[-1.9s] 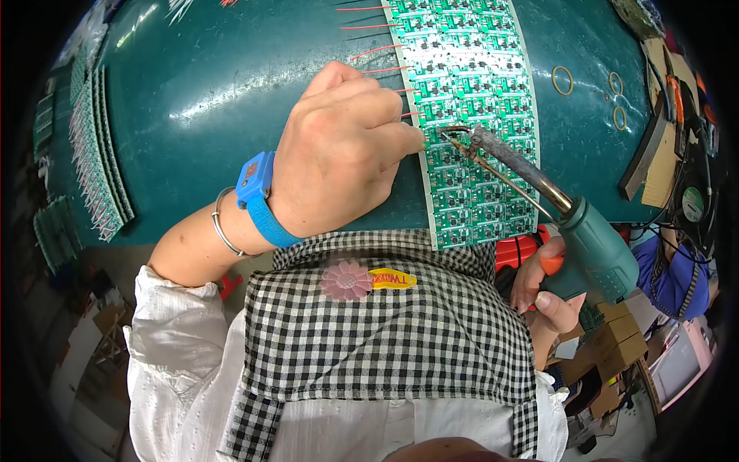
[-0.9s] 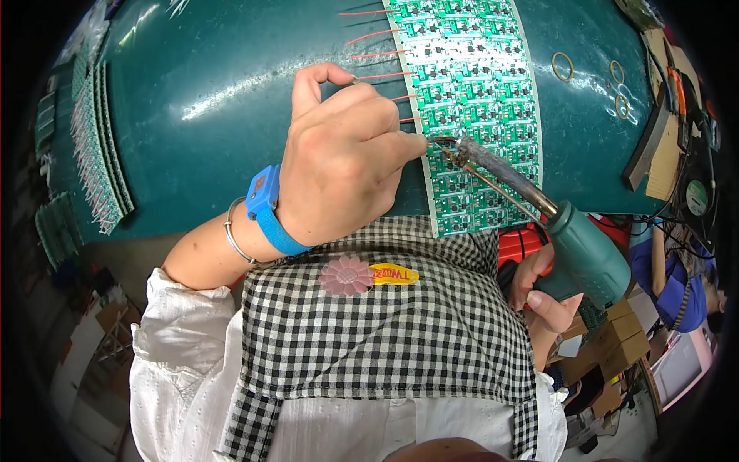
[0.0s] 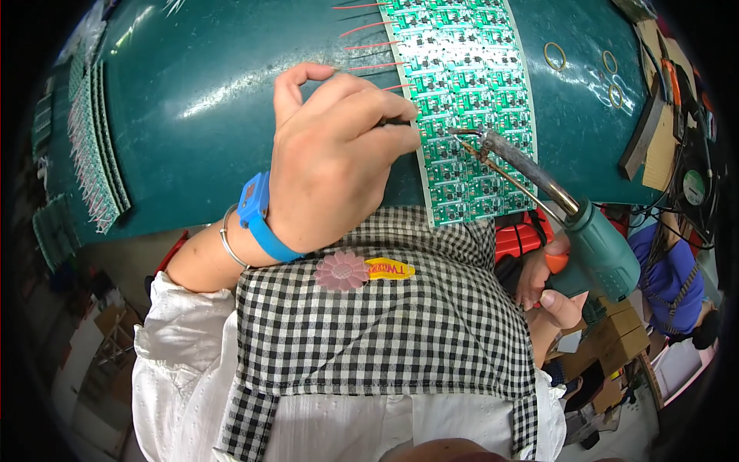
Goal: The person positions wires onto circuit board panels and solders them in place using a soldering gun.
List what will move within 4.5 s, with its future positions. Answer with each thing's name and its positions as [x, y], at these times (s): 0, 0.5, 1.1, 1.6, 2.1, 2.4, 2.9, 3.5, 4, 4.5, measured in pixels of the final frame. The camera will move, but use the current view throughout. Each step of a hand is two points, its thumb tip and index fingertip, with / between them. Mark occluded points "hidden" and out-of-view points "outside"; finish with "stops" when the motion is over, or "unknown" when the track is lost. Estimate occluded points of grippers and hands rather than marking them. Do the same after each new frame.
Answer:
green soldering gun: [590, 239] [578, 243] [588, 242] [586, 248] [575, 256] [580, 257] [576, 255] [580, 253] [586, 249] [570, 251]
left hand: [386, 139]/[413, 139] [393, 163]/[413, 159] [387, 160]/[420, 157] [383, 172]/[420, 170] [393, 180]/[422, 178] stops
right hand: [551, 298]/[551, 238] [535, 299]/[541, 248] [546, 300]/[549, 241] [548, 304]/[551, 246] [534, 308]/[544, 253] [534, 311]/[541, 255] [533, 310]/[541, 258] [541, 306]/[544, 252] [546, 303]/[550, 248] [534, 299]/[542, 247]

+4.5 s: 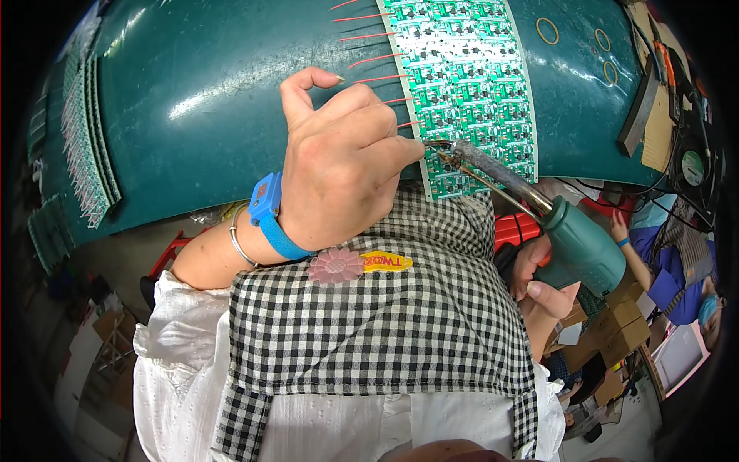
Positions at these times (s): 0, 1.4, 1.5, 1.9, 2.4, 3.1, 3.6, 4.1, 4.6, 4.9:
green soldering gun: [572, 233] hidden hidden [664, 158] [587, 233] [595, 240] [577, 240] [582, 238] [589, 239] [585, 215]
right hand: [536, 284]/[542, 230] [675, 75]/[668, 78] [683, 102]/[674, 102] [625, 208]/[626, 136] [554, 290]/[556, 229] [554, 300]/[555, 249] [541, 300]/[543, 253] [547, 298]/[546, 245] [553, 298]/[552, 235] [496, 230]/[547, 182]

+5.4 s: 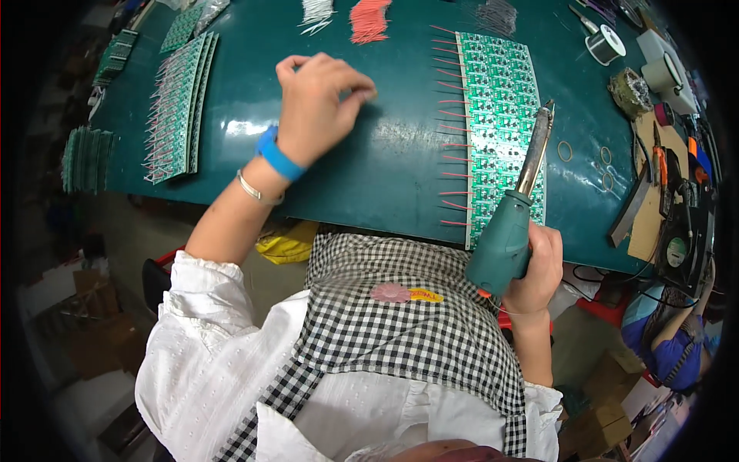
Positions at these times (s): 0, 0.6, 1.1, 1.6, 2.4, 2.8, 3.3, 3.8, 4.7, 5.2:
green soldering gun: [506, 231] [586, 222] [594, 275] [574, 291] [572, 289] [573, 290] [580, 290] [576, 288] [653, 285] [685, 184]
green circuit board panel with red leads: [501, 133] [506, 104] [514, 133] stops
short red wire: hidden [383, 35] [458, 145] [468, 213] [472, 209] [471, 209] [471, 209] [472, 208] [463, 228] [463, 228]
left hand: [364, 90]/[368, 92] [377, 34]/[364, 31] [436, 138]/[446, 136] [452, 211]/[463, 209] [454, 211]/[467, 213] [448, 210]/[470, 210] [453, 212]/[467, 211] [453, 211]/[467, 210] [405, 188]/[423, 189] [419, 136]/[438, 136]
right hand: [504, 243]/[525, 220] [516, 243]/[556, 212] [552, 325]/[564, 265] [545, 341]/[545, 294] [541, 336]/[546, 306] [542, 337]/[544, 299] [549, 340]/[551, 302] [546, 338]/[545, 294] [625, 325]/[629, 269] [678, 190]/[670, 162]

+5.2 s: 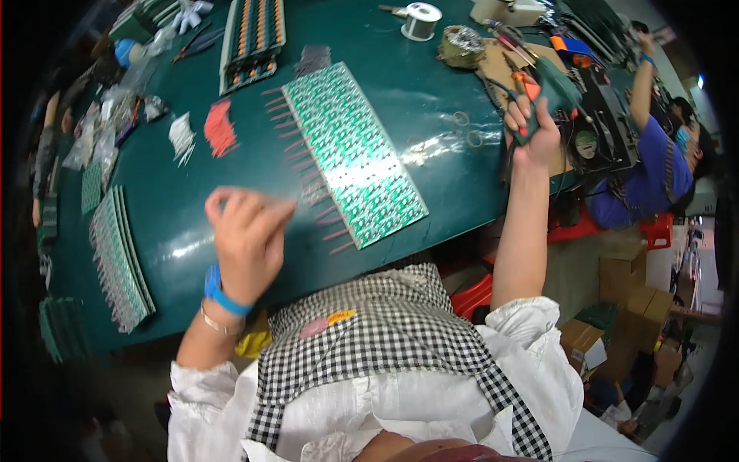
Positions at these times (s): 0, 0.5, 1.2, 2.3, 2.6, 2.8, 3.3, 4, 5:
green soldering gun: [552, 85] [502, 148] [412, 181] [502, 146] [546, 105] [539, 80] [550, 103] [547, 34] [426, 83]
small bunch of black wires: hidden hidden hidden [326, 83] [318, 82] [317, 76] [296, 73] [310, 96] [310, 99]
left hand: [283, 212]/[292, 206] [292, 85]/[287, 82] [297, 83]/[290, 75] [325, 85]/[313, 82] [315, 82]/[315, 76] [312, 78]/[314, 74] [288, 72]/[291, 69] [309, 100]/[319, 102] [305, 103]/[305, 98]
right hand: [546, 96]/[527, 79] [452, 177]/[477, 150] [433, 216]/[441, 187] [458, 186]/[485, 148] [498, 134]/[523, 108] [507, 99]/[517, 83] [515, 131]/[525, 107] [511, 88]/[517, 58] [421, 123]/[411, 110]

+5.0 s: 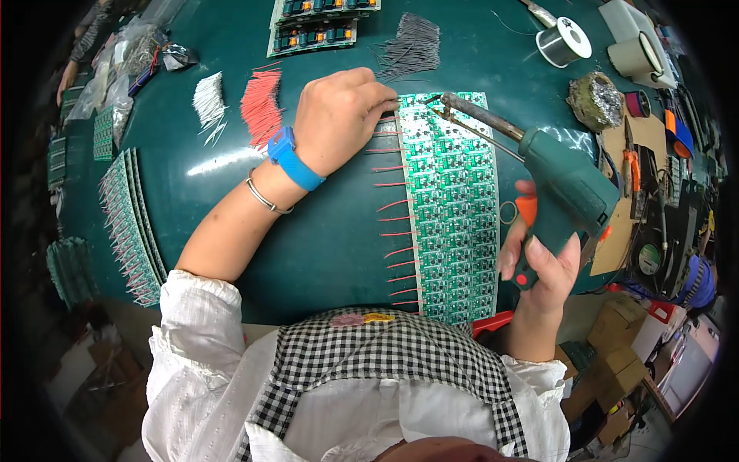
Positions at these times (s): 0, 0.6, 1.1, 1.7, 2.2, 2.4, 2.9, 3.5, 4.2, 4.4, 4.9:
green soldering gun: [561, 173] [540, 164] [538, 164] [542, 164] [544, 161] [541, 161] [557, 169] [562, 185] [543, 185] [541, 185] [549, 182]
small bunch of black wires: [398, 99] [398, 104] [399, 104] [398, 104] [398, 103] [397, 103] [398, 103] [397, 109] [402, 119] stops
left hand: [391, 103]/[393, 96] [384, 110]/[393, 102] [383, 109]/[397, 101] [379, 109]/[395, 102] [376, 109]/[397, 102] [376, 108]/[395, 103] [379, 108]/[396, 102] [383, 108]/[388, 105] [386, 126]/[393, 123] [388, 127]/[394, 124] [393, 126]/[400, 118]
right hand: [537, 240]/[524, 183] [506, 229]/[503, 190] [503, 225]/[503, 196] [512, 227]/[507, 188] [510, 223]/[507, 190] [509, 224]/[506, 184] [523, 233]/[516, 184] [530, 250]/[522, 199] [509, 245]/[508, 208] [507, 243]/[507, 208] [516, 243]/[513, 202]

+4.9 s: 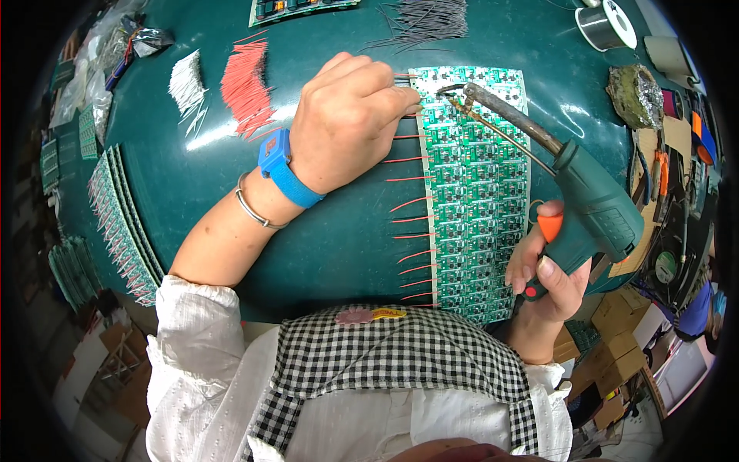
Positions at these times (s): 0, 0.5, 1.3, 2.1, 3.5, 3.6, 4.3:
green soldering gun: [590, 189] [575, 190] [587, 191] [686, 236] [576, 216] stops
small bunch of black wires: [419, 98] [418, 99] [417, 99] [411, 105] [422, 119] stops
right hand: [548, 258]/[545, 204] [535, 255]/[535, 211] [545, 257]/[542, 198] [662, 246]/[671, 209] [530, 275]/[534, 226] stops

